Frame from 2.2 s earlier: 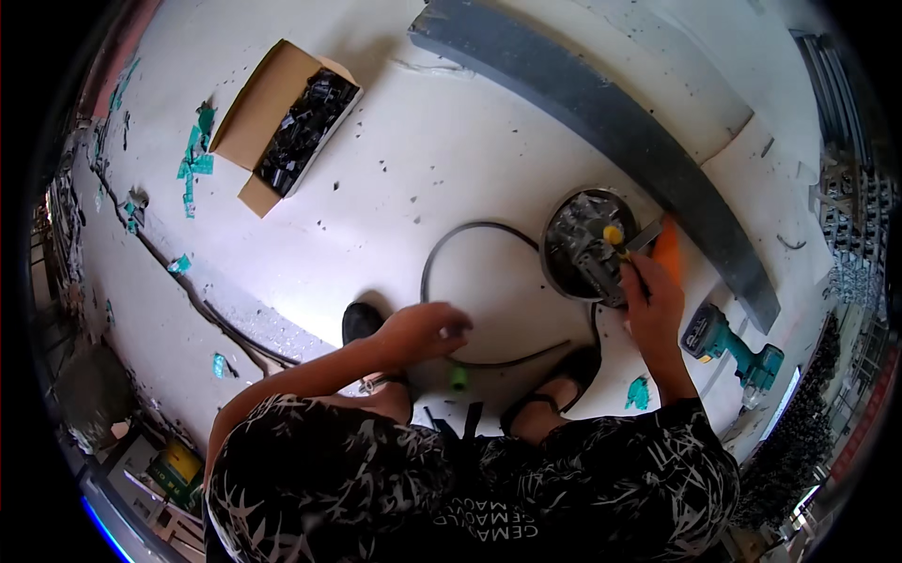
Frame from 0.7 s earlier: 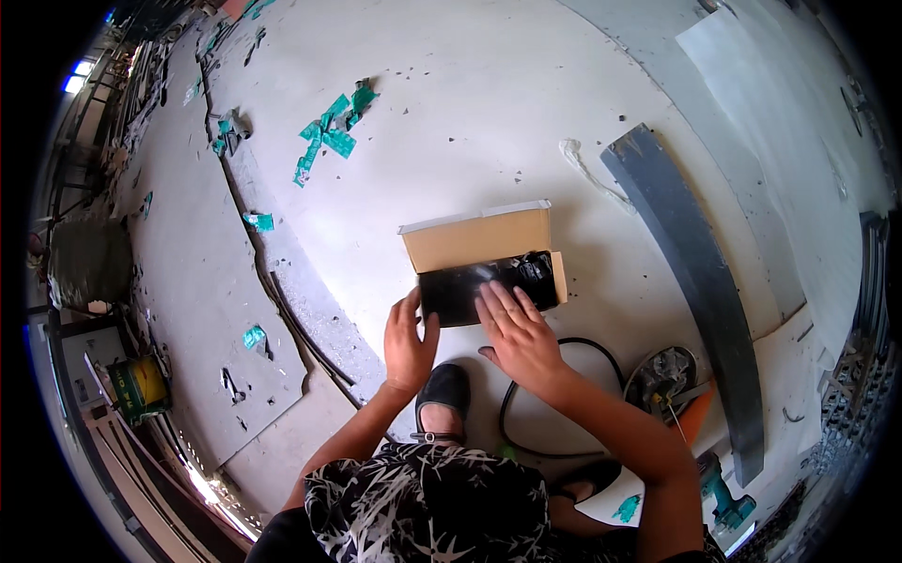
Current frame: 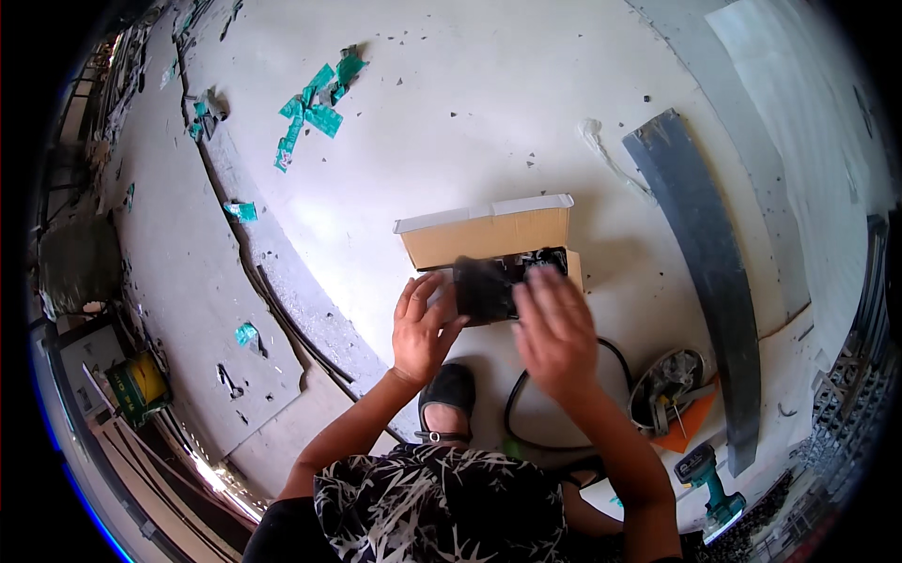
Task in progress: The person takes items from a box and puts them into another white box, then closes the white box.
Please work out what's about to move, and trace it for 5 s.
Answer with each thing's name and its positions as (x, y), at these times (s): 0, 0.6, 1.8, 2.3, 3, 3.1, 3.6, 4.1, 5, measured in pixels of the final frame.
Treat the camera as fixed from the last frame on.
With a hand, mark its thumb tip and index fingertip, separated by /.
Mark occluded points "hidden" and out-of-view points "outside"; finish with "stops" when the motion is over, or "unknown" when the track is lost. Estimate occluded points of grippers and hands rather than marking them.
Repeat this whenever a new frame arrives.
white cardboard box: (489, 274) (497, 260) (499, 241) (499, 242) (499, 236) (497, 236) (496, 232) (500, 246) (502, 263)
left hand: (459, 318)/(454, 286) (478, 291)/(459, 260) (511, 288)/(519, 246) (506, 285)/(497, 230) (515, 275)/(514, 226) (512, 274)/(516, 229) (529, 281)/(539, 234) (474, 228)/(460, 178) (461, 299)/(471, 271)
right hand: (524, 322)/(524, 287) (527, 308)/(542, 260) (534, 298)/(535, 259) (535, 296)/(531, 266) (551, 255)/(565, 222) (554, 252)/(570, 218) (543, 277)/(548, 236) (543, 285)/(538, 256) (567, 295)/(575, 260)

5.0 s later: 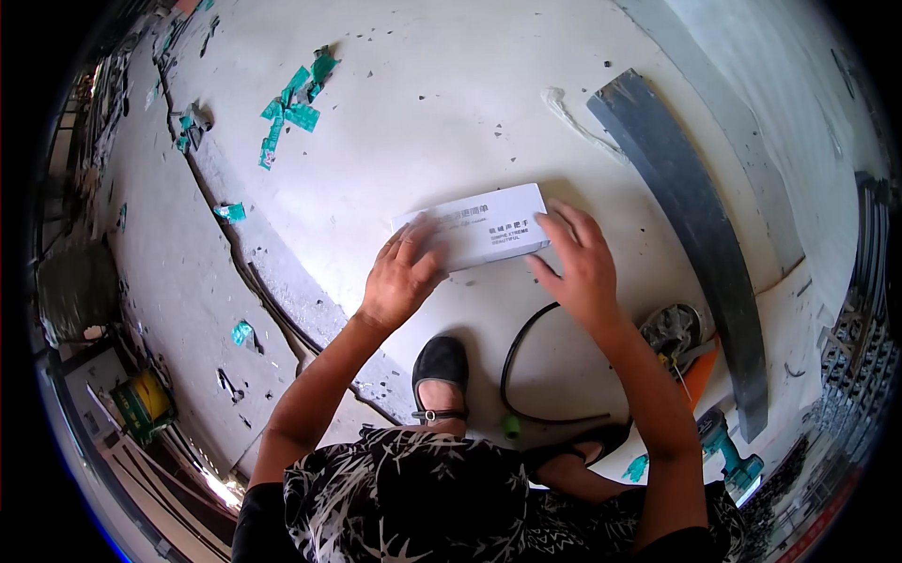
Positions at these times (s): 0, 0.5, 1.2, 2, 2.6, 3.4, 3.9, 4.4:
white cardboard box: (472, 231) (473, 226) (471, 229) (479, 222) (484, 209) (487, 252) (474, 292) (445, 305)
left hand: (438, 273)/(443, 243) (457, 274)/(479, 226) (454, 271)/(484, 247) (453, 274)/(473, 218) (450, 258)/(460, 195) (480, 277)/(444, 221) (455, 291)/(454, 219) (423, 270)/(416, 246)
right hand: (540, 255)/(542, 217) (529, 248)/(518, 223) (528, 252)/(519, 234) (500, 248)/(486, 226) (544, 227)/(571, 206) (493, 230)/(506, 221) (463, 307)/(473, 256) (443, 309)/(450, 266)

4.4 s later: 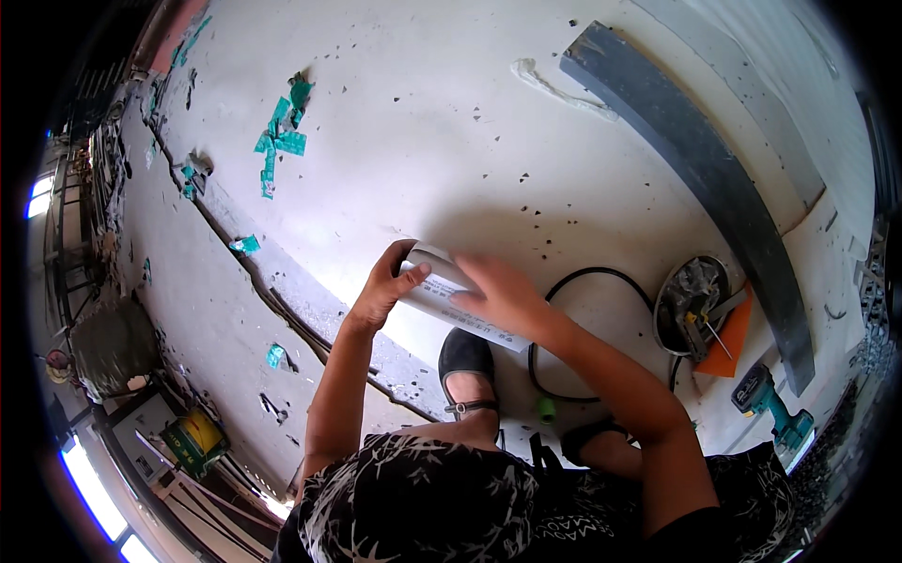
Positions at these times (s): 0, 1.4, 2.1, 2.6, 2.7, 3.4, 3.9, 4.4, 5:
white cardboard box: (459, 296) (479, 279) (460, 274) stops
green roll of stretch film: (547, 408) (530, 344) (518, 255) (515, 267) (532, 276) (551, 264) (538, 275) (527, 286) (487, 351)
left hand: (430, 265)/(423, 244) (467, 277)/(455, 247) (497, 293)/(489, 271) (487, 296)/(484, 280) (489, 302)/(484, 285) (528, 293)/(520, 275) (515, 295)/(512, 288) (500, 293)/(496, 278) (444, 326)/(443, 316)
right hand: (458, 300)/(457, 256) (536, 343)/(529, 337) (541, 250)/(500, 241) (532, 260)/(502, 248) (522, 275)/(508, 254) (553, 259)/(528, 213) (538, 281)/(512, 227) (535, 275)/(516, 263) (493, 345)/(476, 333)

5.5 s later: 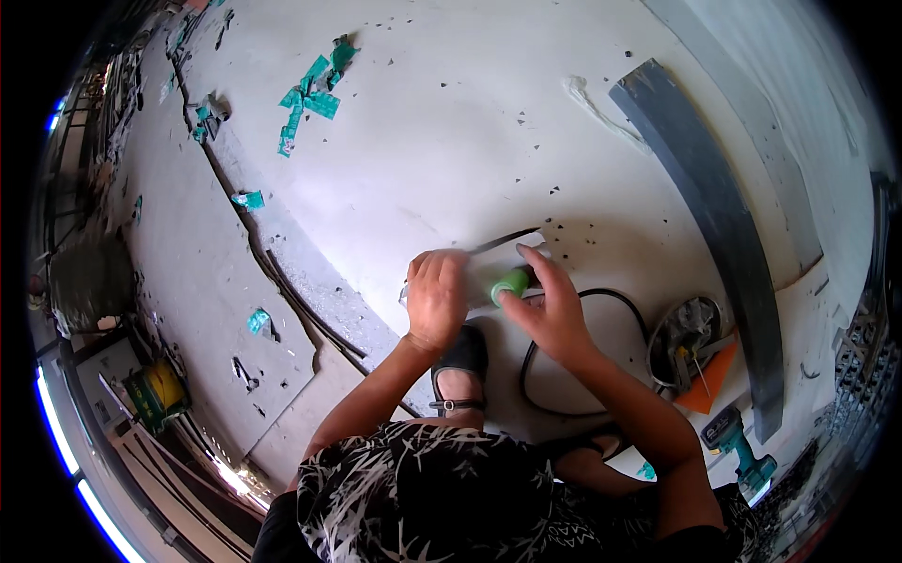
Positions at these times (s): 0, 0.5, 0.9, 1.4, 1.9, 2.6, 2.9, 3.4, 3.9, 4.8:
white cardboard box: (478, 274) (472, 275) (482, 275) (488, 285) (489, 292) (495, 289) (486, 297) (490, 285) (499, 340) (495, 368)
green roll of stretch film: (510, 287) (511, 275) (507, 306) (502, 316) (491, 325) (494, 327) (497, 321) (502, 330) (498, 323) (488, 307)
left hand: (456, 267)/(461, 259) (464, 264)/(465, 249) (467, 245)/(465, 233) (468, 252)/(463, 244) (474, 264)/(472, 257) (477, 291)/(475, 271) (478, 297)/(476, 266) (466, 279)/(470, 259) (471, 350)/(484, 316) (478, 368)/(470, 337)
right hand: (503, 296)/(521, 253) (504, 277)/(522, 254) (521, 290)/(501, 309) (519, 296)/(499, 305) (502, 298)/(493, 304) (491, 301)/(497, 298) (507, 299)/(495, 305) (523, 315)/(497, 318) (529, 344)/(501, 329) (477, 329)/(463, 288)

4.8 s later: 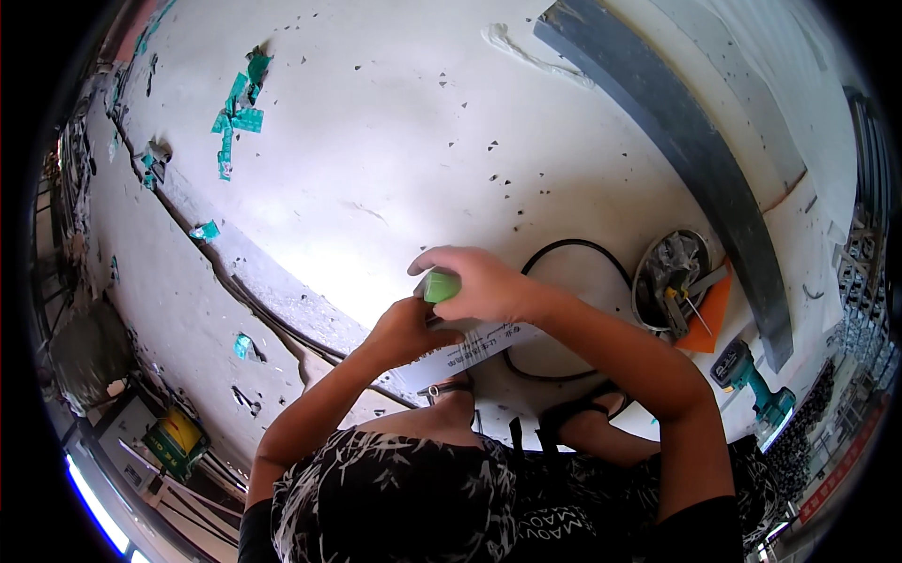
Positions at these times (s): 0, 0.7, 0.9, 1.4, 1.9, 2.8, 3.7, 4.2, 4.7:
white cardboard box: (467, 346) (462, 302) (459, 301) (463, 312) (506, 366) (499, 364) (512, 294) (511, 281) (526, 284)
green roll of stretch film: (441, 286) (502, 326) (516, 335) (498, 374) (494, 352) (484, 298) (440, 242) (490, 312) (526, 384)
left hand: (453, 348)/(441, 317) (442, 306)/(433, 286) (438, 310)/(431, 288) (439, 330)/(420, 305) (478, 373)/(478, 336) (443, 380)/(451, 335) (471, 297)/(457, 265) (463, 292)/(452, 271) (459, 297)/(471, 286)
right hand: (434, 311)/(412, 271) (478, 367)/(471, 341) (489, 338)/(501, 313) (486, 366)/(486, 364) (507, 326)/(483, 324) (477, 323)/(459, 306) (453, 254)/(445, 237) (480, 333)/(478, 314) (512, 375)/(512, 374)

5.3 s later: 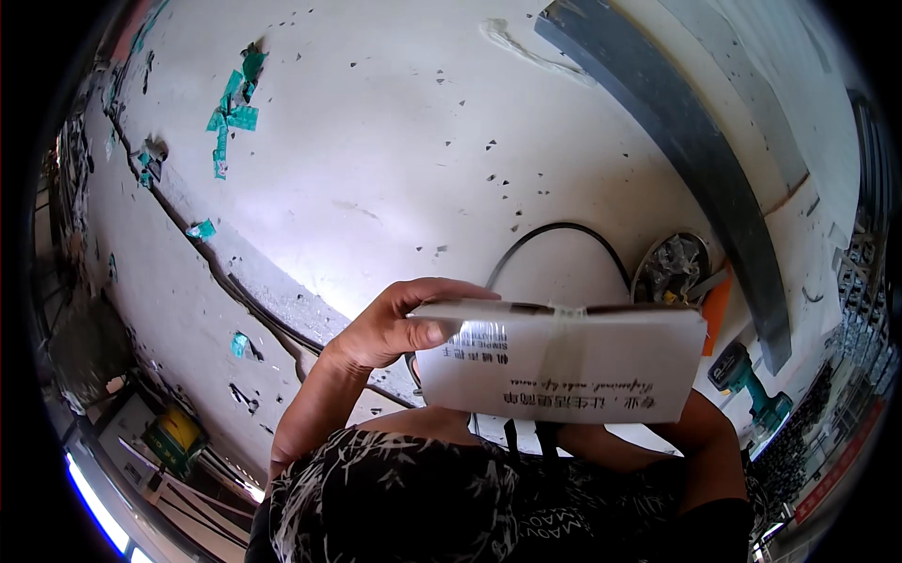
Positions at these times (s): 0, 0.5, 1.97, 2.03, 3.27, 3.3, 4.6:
white cardboard box: (555, 362) (546, 380) (419, 202) (419, 197) (517, 371) (518, 373) (470, 303)
green roll of stretch film: (525, 346) (526, 304) (482, 294) (488, 301) (496, 277) (498, 277) (491, 352)
left hand: (446, 331)/(482, 292) (474, 400)/(505, 344) (352, 246)/(367, 245) (342, 244)/(361, 243) (445, 355)/(458, 321) (448, 359)/(460, 325) (458, 298)/(442, 265)
right hand: (536, 356)/(502, 354) (549, 297)/(499, 285) (482, 287)/(490, 270) (485, 290)/(490, 275) (512, 295)/(480, 259) (516, 295)/(481, 258) (487, 373)/(473, 334)

